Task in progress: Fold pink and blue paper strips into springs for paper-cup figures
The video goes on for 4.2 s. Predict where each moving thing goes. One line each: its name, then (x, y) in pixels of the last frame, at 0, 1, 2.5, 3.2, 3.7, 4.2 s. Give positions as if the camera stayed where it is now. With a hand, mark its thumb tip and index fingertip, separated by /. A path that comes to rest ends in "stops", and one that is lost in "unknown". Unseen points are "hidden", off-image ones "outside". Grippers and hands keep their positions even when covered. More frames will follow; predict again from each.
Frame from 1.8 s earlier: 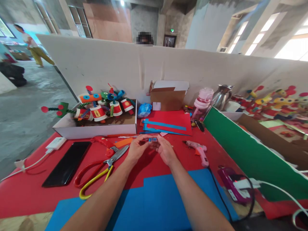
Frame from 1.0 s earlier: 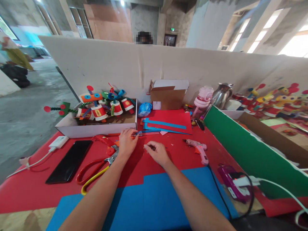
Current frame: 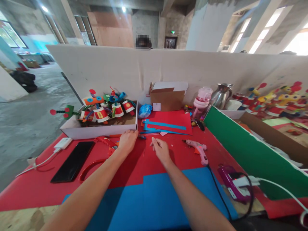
blue paper strip: hidden hidden (157, 131) (152, 137) (143, 138) (144, 138)
pink paper strip: hidden (150, 135) (165, 136) (154, 139) (149, 147) (155, 147)
left hand: (133, 134)/(136, 136) (143, 141)/(142, 140) (153, 131)/(153, 133) (150, 144)/(149, 147) (149, 141)/(148, 140) (142, 135)/(147, 142)
right hand: (153, 136)/(151, 146) (154, 136)/(151, 145) (169, 132)/(165, 136) (149, 140)/(150, 141) (150, 139)/(148, 137) (156, 136)/(153, 137)

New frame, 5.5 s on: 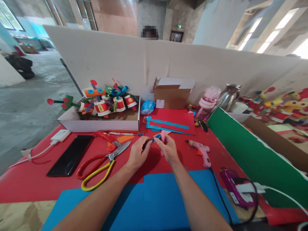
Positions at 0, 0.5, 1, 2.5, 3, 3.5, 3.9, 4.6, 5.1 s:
blue paper strip: (153, 139) (146, 136) (144, 134) (140, 137) (140, 139) (143, 145) (142, 149) (148, 161) (148, 157)
pink paper strip: (163, 139) (160, 143) (156, 138) (155, 140) (151, 142) (155, 141) (154, 147) (163, 149) (161, 150)
left hand: (152, 142)/(153, 142) (148, 137)/(148, 143) (150, 137)/(149, 137) (150, 136)/(149, 138) (150, 137)/(148, 143) (148, 136)/(147, 141) (149, 137)/(149, 142) (160, 148)/(156, 152) (157, 144)/(157, 150)
right hand: (155, 138)/(155, 138) (155, 136)/(151, 133) (154, 137)/(149, 145) (154, 138)/(155, 143) (151, 141)/(151, 146) (155, 138)/(157, 143) (156, 143)/(155, 147) (158, 142)/(157, 147) (157, 145)/(156, 145)

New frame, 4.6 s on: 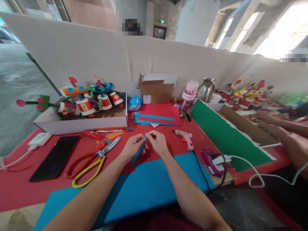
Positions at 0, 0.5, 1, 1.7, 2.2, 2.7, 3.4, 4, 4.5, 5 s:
pink paper strip: (150, 135) (147, 136) (154, 141) (146, 140) stops
pink hot glue gun: (185, 137) (185, 137) (185, 137) (185, 128) (167, 132) (159, 135) stops
right hand: (147, 133)/(147, 138) (146, 135)/(146, 136) (161, 134)/(160, 133) (185, 136)/(187, 131) (164, 137)/(164, 139) (157, 141)/(156, 140) (156, 141)/(156, 137) (156, 141)/(154, 135) stops

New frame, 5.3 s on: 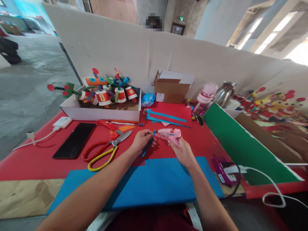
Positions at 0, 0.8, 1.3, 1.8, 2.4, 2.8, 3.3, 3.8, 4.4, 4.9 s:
blue paper strip: (148, 146) (146, 140) (142, 135) (143, 136) (145, 138) (146, 141) (147, 142) stops
pink paper strip: (163, 137) (163, 137) (163, 137) (155, 132) (159, 126) (161, 127) stops
pink hot glue gun: (171, 134) (198, 134) (197, 139) stops
left hand: (155, 133)/(154, 135) (152, 128)/(151, 130) (148, 123)/(146, 126) (150, 124)/(147, 126) (153, 126)/(150, 129) (155, 129)/(153, 130) stops
right hand: (169, 140)/(168, 135) (191, 137)/(193, 141) (174, 129)/(173, 131) (154, 134)/(157, 135) (154, 127)/(155, 129) (154, 126)/(157, 130) (153, 126)/(157, 130) (154, 127)/(157, 130) (154, 128)/(154, 129) (154, 129)/(154, 130)

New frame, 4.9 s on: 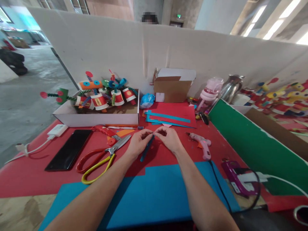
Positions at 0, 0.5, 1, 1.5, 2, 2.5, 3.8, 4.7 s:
blue paper strip: (147, 149) (148, 154) (158, 148) (154, 138) (165, 129) stops
pink paper strip: (158, 134) (159, 136) (164, 123) (162, 124) (148, 115) (144, 118) (146, 118) (146, 117)
left hand: (155, 135)/(154, 134) (152, 136)/(150, 139) (150, 130)/(148, 133) (152, 135)/(151, 137) (151, 130)/(149, 131) (150, 130)/(147, 132) (153, 131)/(150, 134) (152, 131)/(150, 135)
right hand: (154, 133)/(154, 134) (153, 135)/(152, 134) (151, 132)/(150, 132) (153, 134)/(153, 135) (150, 131)/(149, 131) (148, 132)/(148, 135) (152, 130)/(151, 133) (150, 132)/(151, 133)

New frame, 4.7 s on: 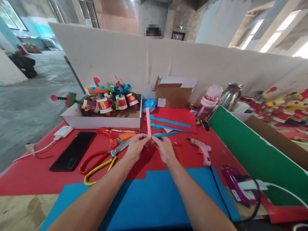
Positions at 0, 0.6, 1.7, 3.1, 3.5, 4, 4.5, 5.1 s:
blue paper strip: (165, 135) (164, 134) (144, 142) (140, 134) (143, 128) (144, 127) (143, 131) (149, 127)
pink paper strip: (148, 122) (148, 122) (151, 121) (157, 122) (164, 126) (163, 128) (162, 127) (167, 127)
left hand: (153, 136)/(151, 139) (153, 136)/(150, 139) (153, 139)/(151, 138) (153, 136)/(151, 139) (153, 136)/(150, 138) (152, 136)/(150, 139) (149, 133)/(144, 135) (131, 121)/(129, 123)

